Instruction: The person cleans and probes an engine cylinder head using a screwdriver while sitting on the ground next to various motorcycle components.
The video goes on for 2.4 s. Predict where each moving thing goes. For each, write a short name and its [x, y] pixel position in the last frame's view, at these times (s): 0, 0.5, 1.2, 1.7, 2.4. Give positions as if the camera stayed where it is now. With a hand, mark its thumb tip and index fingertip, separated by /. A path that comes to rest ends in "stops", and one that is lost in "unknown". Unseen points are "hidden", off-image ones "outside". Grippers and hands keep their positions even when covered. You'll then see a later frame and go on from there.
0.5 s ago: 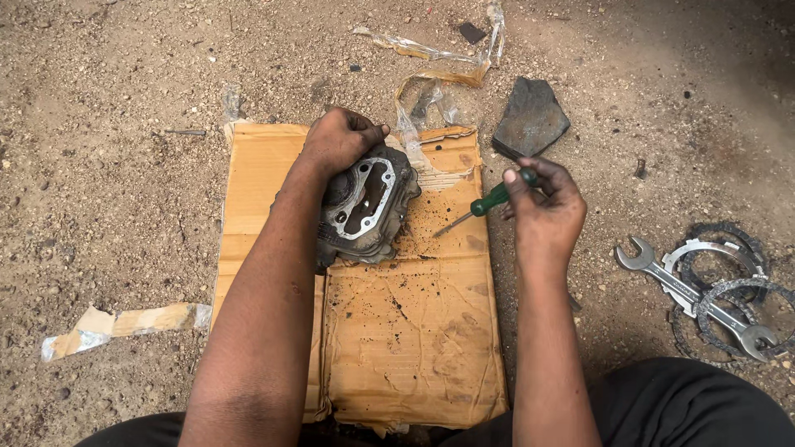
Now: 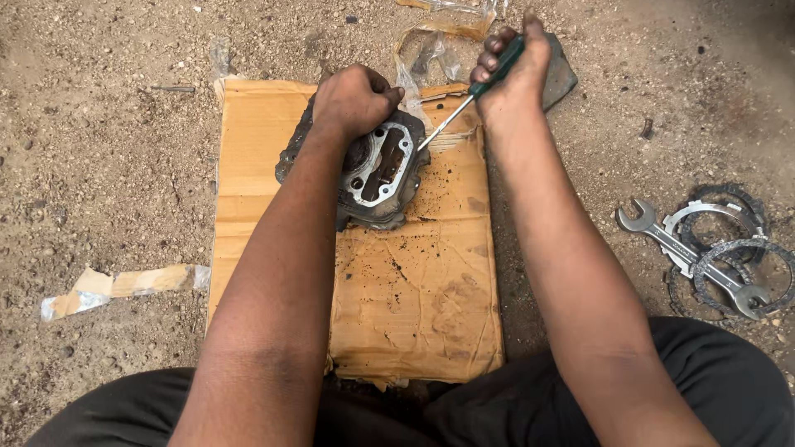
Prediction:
green-handled screwdriver: [476, 92] [486, 82] [511, 90] [515, 113] [518, 111]
right hand: [534, 15]/[512, 36] [553, 3]/[534, 23] [562, 20]/[547, 39] [597, 59]/[577, 73] [617, 53]/[590, 66]

